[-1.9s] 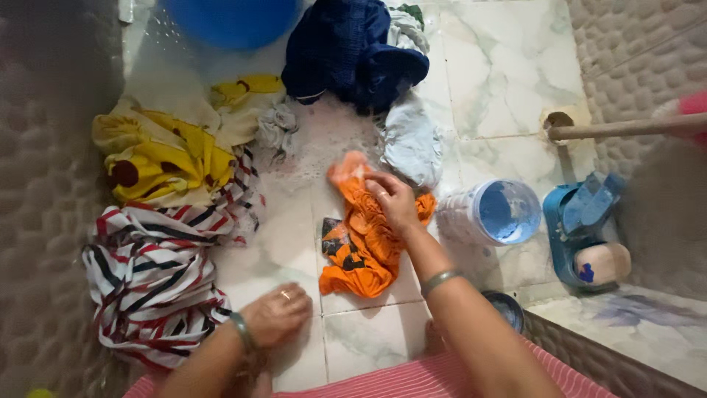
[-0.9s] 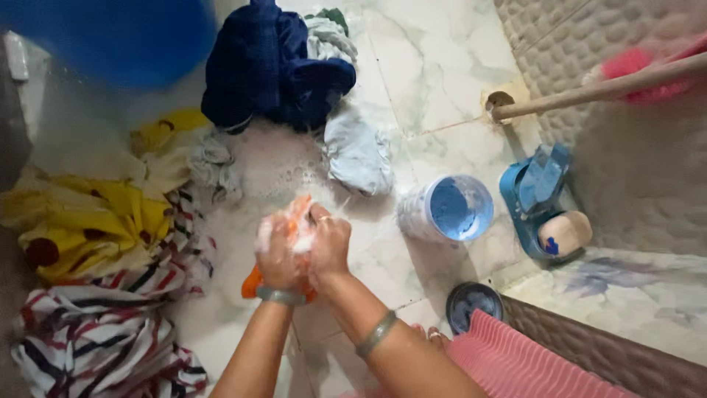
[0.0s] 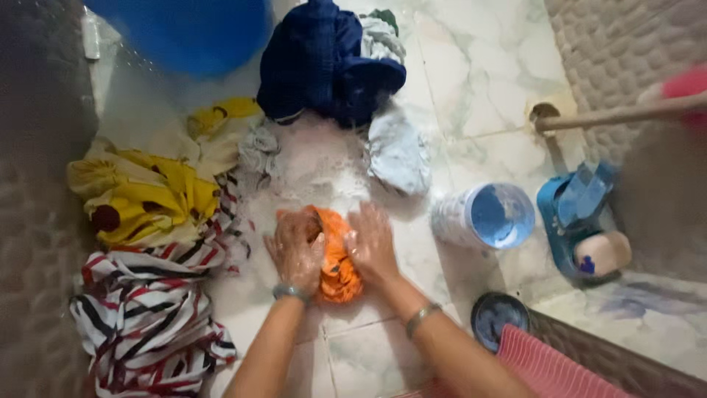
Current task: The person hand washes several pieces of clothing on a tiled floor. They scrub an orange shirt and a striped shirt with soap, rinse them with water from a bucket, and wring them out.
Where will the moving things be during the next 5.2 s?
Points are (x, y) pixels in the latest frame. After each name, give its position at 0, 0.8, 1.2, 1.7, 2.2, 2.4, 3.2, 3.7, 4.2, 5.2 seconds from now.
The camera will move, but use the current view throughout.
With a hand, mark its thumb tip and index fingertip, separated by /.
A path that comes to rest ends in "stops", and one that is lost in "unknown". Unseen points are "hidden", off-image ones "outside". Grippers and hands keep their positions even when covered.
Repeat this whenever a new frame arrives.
orange shirt: (335, 256) (340, 264) (338, 265) (334, 240) (334, 251) (339, 265) (331, 241) (326, 244) (327, 217) (309, 249)
left hand: (330, 242)/(315, 223) (307, 235)/(323, 253) (335, 245)/(332, 225) (325, 245)/(310, 221) (331, 247)/(328, 236) (329, 233)/(316, 230) (342, 244)/(331, 230) (328, 252)/(332, 239) (326, 221)/(320, 209) (305, 246)/(296, 230)
right hand: (348, 235)/(355, 215) (355, 235)/(349, 243) (340, 241)/(335, 233) (343, 244)/(359, 217) (343, 245)/(349, 235) (332, 240)/(331, 247) (338, 238)/(334, 224) (343, 240)/(337, 244) (335, 224)/(331, 217) (330, 245)/(320, 240)

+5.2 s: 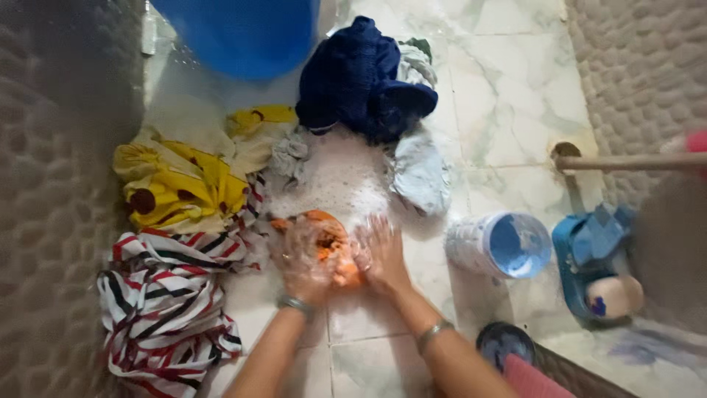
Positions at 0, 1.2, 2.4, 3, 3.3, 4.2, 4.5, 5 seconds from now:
orange shirt: (329, 249) (351, 238) (350, 272) (357, 248) (370, 209) (362, 244) (359, 255) (346, 215)
left hand: (326, 246)/(319, 229) (353, 241)/(345, 218) (348, 222)/(339, 211) (352, 226)/(350, 214) (355, 233)/(351, 217) (364, 233)/(356, 222) (355, 237)/(353, 223) (299, 131)/(314, 144)
right hand: (351, 248)/(341, 242) (362, 232)/(373, 210) (352, 216)/(358, 214) (360, 225)/(377, 213) (355, 221)/(360, 232) (369, 231)/(355, 225) (361, 230)/(361, 225) (385, 216)/(377, 194)

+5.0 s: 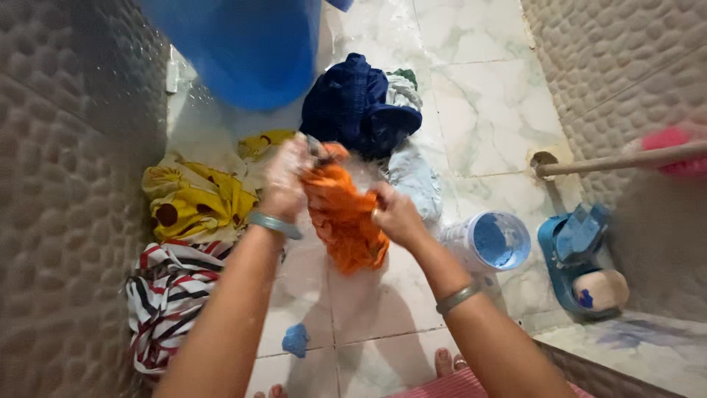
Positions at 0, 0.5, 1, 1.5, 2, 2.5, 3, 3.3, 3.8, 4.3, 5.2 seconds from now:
orange shirt: (342, 210) (332, 234) (336, 236) (332, 262) (351, 252) (345, 276) (332, 272) (335, 285) (330, 289) (362, 198) (309, 272)
left hand: (299, 138)/(312, 149) (320, 244)/(299, 220) (356, 315)/(343, 269) (354, 315)/(350, 274) (356, 313)/(344, 273) (335, 223)/(340, 208) (325, 194)/(311, 174) (317, 192)/(316, 185) (323, 167)/(325, 153) (350, 228)/(346, 190) (280, 225)/(319, 208)
right hand: (378, 212)/(370, 193) (373, 219)/(376, 208) (333, 268)/(339, 267) (334, 246)/(338, 238) (380, 219)/(384, 214) (337, 227)/(340, 232) (306, 215)/(307, 216) (331, 195)/(338, 200) (317, 178)/(318, 176) (456, 93)/(412, 115) (303, 233)/(290, 196)

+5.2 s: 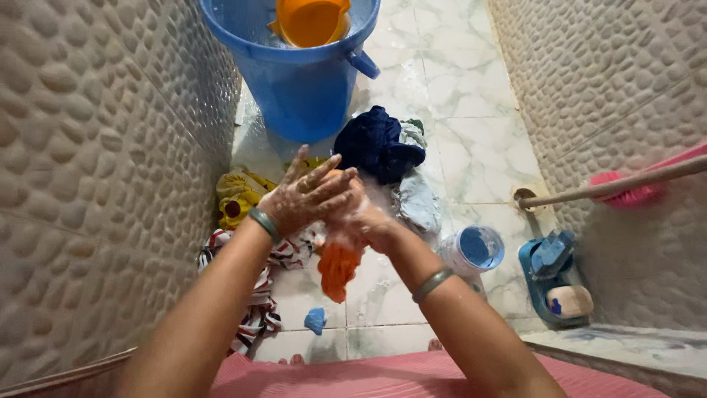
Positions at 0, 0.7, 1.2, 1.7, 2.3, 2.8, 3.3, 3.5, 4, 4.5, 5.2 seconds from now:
orange shirt: (340, 245) (348, 187) (349, 170) (383, 151) (377, 179) (353, 175) (376, 201) (366, 215) (379, 125) (386, 146) (386, 146)
red, black and white striped shirt: (254, 296) (254, 296) (254, 296) (254, 296) (254, 296) (254, 296) (254, 296) (254, 296) (254, 296) (241, 264) (287, 204)
left hand: (331, 205)/(359, 193) (344, 175)/(339, 174) (338, 186)/(321, 175) (312, 185)/(343, 174) (375, 214)/(361, 194) (354, 192)/(359, 189) (368, 214)/(362, 213) (333, 202)/(345, 210) (326, 234)/(315, 231) (262, 285)/(210, 251) (284, 173)/(275, 171)
right hand: (340, 217)/(332, 195) (340, 171)/(348, 152) (334, 176)/(338, 161) (389, 128)/(368, 126) (372, 180)/(341, 178) (350, 196)/(360, 181) (373, 207)/(356, 207) (354, 218)/(373, 212) (397, 114)/(406, 91) (379, 215)/(379, 208) (331, 329)/(319, 323)

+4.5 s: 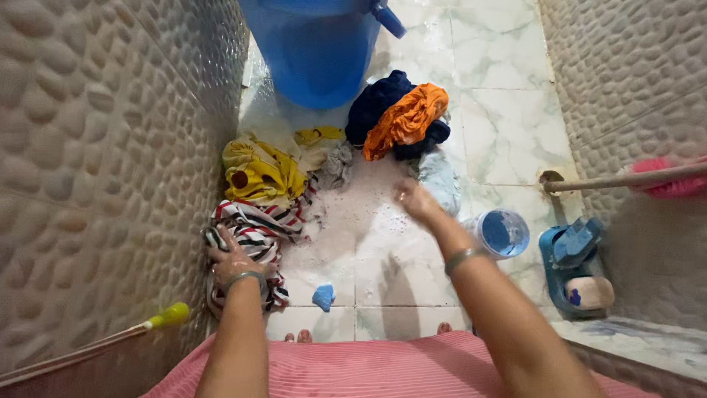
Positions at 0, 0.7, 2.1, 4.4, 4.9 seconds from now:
red, black and white striped shirt: (250, 243) (342, 211) (347, 233) (338, 202) (335, 227)
orange plastic mug: hidden hidden hidden outside (279, 75)
left hand: (271, 266)/(217, 229) (295, 146)/(284, 144) (302, 171)/(294, 179) (353, 244)/(345, 262) (335, 234)/(345, 262)
right hand: (395, 196)/(395, 187) (342, 312)/(330, 305) (335, 242)/(360, 202) outside (312, 107)/(294, 107)

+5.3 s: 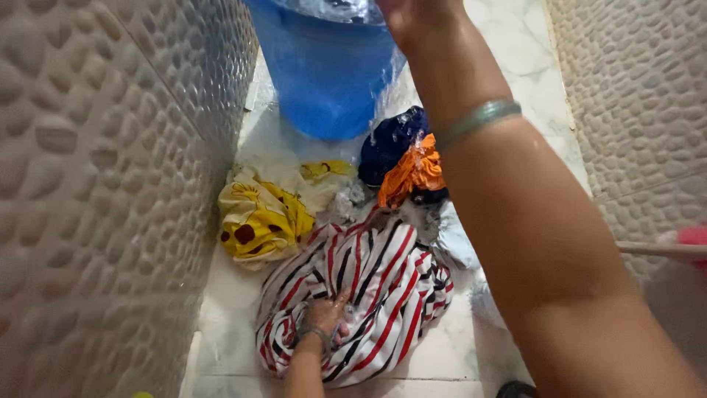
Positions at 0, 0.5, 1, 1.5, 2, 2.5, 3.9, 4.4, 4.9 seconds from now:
red, black and white striped shirt: (356, 301) (355, 285) (362, 294) (357, 300) (358, 297) (358, 301) (358, 308) (361, 297) (352, 308)
left hand: (347, 289)/(347, 320) (348, 274)/(339, 250) (347, 370)/(326, 313) (343, 377)/(317, 316) (339, 378)/(316, 315) (345, 383)/(318, 318) (340, 388)/(319, 318) (347, 376)/(318, 313) (340, 383)/(317, 317)

